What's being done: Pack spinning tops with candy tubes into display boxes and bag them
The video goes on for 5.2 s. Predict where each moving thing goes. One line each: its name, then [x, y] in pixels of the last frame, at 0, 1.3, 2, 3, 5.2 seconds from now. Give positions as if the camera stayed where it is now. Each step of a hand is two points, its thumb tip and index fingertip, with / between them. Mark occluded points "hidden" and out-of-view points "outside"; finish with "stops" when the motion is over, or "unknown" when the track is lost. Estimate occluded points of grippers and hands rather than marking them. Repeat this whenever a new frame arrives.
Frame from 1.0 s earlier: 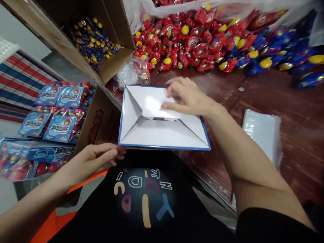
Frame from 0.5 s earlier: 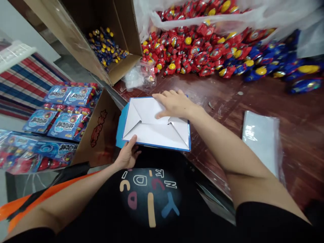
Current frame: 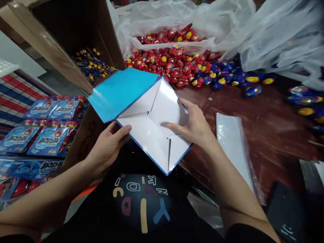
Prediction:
blue and white display box: [149, 118] [208, 79] [187, 88] [180, 93] [172, 86]
left hand: [134, 125]/[130, 120] [156, 125]/[163, 112] [156, 96]/[151, 91] [180, 81]/[173, 81] [128, 74]/[127, 71]
right hand: [165, 124]/[178, 98] [317, 72]/[275, 72] [199, 115]/[206, 114] [189, 106]/[196, 99] [169, 104]/[170, 103]

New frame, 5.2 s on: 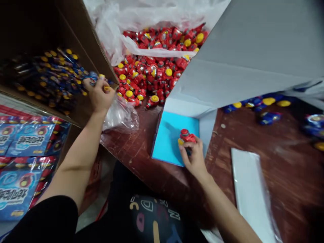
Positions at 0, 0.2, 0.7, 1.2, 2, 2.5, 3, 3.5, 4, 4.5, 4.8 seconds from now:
red spinning top launcher: [187, 138] [186, 133] [188, 130] [176, 144] [189, 157] [206, 123] [180, 110] stops
red spinning top launcher: [153, 101] [153, 101] [153, 101] [153, 101] [153, 101] [153, 101] [153, 101] [148, 98] [172, 148] [177, 146] [179, 141]
blue candy tube with yellow cap: hidden hidden [151, 135] [144, 138] [161, 153] [178, 119] hidden hidden hidden hidden hidden
blue candy tube with yellow cap: hidden hidden hidden hidden [152, 133] [152, 133] [152, 133] [150, 134] [149, 145] [156, 147] [158, 144]
left hand: [120, 97]/[118, 94] [149, 127]/[151, 124] [145, 117]/[150, 109] [152, 140]/[147, 135] [167, 156]/[172, 149] [178, 160]/[179, 142] [183, 159]/[184, 152] [150, 137]/[149, 133] [153, 147]/[156, 143] [156, 150]/[161, 142] [159, 147]/[163, 140]
right hand: [180, 146]/[181, 144] [185, 142]/[187, 126] [181, 134]/[189, 121] [172, 148]/[173, 138] [186, 166]/[177, 139] [192, 130]/[197, 113] [175, 115]/[176, 101] [146, 102]/[145, 95] [165, 151]/[162, 141] [169, 157]/[168, 138] [180, 150]/[179, 129]

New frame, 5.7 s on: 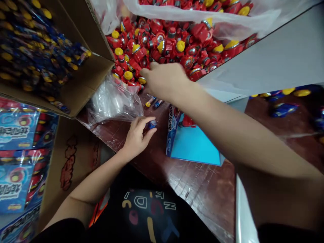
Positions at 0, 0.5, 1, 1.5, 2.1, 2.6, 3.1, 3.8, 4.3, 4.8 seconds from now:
red spinning top launcher: hidden [161, 99] [194, 158] [198, 157] [201, 148] [193, 140] stops
red spinning top launcher: hidden hidden hidden hidden hidden [143, 76] [167, 147] [199, 179] [219, 184] [200, 163]
blue candy tube with yellow cap: [151, 124] [135, 133] [162, 154] [171, 160] [186, 145] hidden hidden hidden hidden hidden
blue candy tube with yellow cap: [143, 125] [143, 125] [143, 125] [143, 125] [145, 123] [141, 129] [139, 145] [162, 168] [200, 173] hidden
left hand: [155, 129]/[154, 120] [139, 139]/[129, 135] [166, 162]/[173, 149] [168, 164]/[180, 155] [142, 128]/[143, 118] [143, 134]/[143, 125] [139, 144]/[141, 136] [169, 171]/[169, 164] [181, 160]/[178, 132] [118, 105]/[118, 95]
right hand: [144, 88]/[143, 76] [148, 110]/[145, 87] [183, 166]/[190, 146] [202, 166]/[200, 141] [201, 153]/[193, 140] [137, 83]/[143, 69] [168, 152]/[165, 139] [201, 198]/[205, 182] [236, 199]/[217, 178] [171, 135]/[170, 120]

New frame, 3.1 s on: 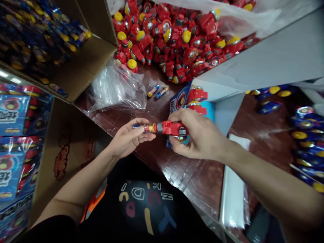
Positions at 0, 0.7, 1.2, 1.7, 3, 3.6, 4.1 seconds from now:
red spinning top launcher: [173, 129] [199, 155] [214, 163] [193, 146] stops
red spinning top launcher: hidden hidden hidden hidden [227, 157] [276, 179] [275, 202]
blue candy tube with yellow cap: [145, 128] [165, 149] [199, 152] hidden hidden hidden hidden
blue candy tube with yellow cap: [162, 92] [162, 92] [162, 92] [162, 92] [178, 149] [214, 161] [222, 177]
left hand: [145, 128]/[145, 122] [173, 153]/[171, 148] [179, 148]/[179, 121] [123, 89]/[122, 79] [183, 154]/[184, 141] [218, 172]/[220, 156] [242, 190]/[210, 185]
right hand: [174, 134]/[171, 121] [201, 176]/[209, 157] [230, 175]/[215, 159] [175, 120]/[174, 106] [206, 161]/[222, 138] [249, 177]/[279, 157] [257, 200]/[251, 186]

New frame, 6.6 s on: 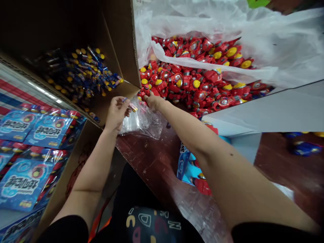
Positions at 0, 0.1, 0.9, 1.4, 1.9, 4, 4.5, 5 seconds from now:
red spinning top launcher: [145, 95] [149, 96] [226, 189] [269, 195] [278, 183] [253, 175] stops
bunch of blue spinning top launchers: hidden hidden hidden hidden hidden hidden [305, 172] [318, 168]
blue candy tube with yellow cap: [130, 105] [133, 112] [179, 173] [204, 168] [228, 166] [163, 151] hidden hidden
left hand: [130, 100]/[123, 101] [136, 112]/[127, 108] [213, 198]/[221, 191] [230, 194]/[277, 209] [262, 229]/[283, 223] unknown
right hand: [148, 106]/[143, 97] [151, 106]/[148, 96] [231, 200]/[216, 175] [300, 219]/[263, 168] [284, 194]/[271, 170] unknown

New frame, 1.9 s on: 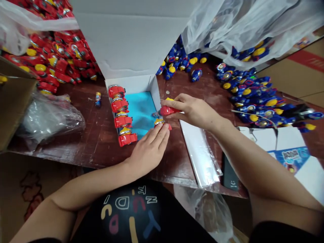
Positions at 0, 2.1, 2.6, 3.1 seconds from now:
red spinning top launcher: [170, 108] [158, 112] stops
bunch of blue spinning top launchers: hidden hidden [192, 92] [177, 85]
blue candy tube with yellow cap: [156, 114] [108, 133] hidden hidden

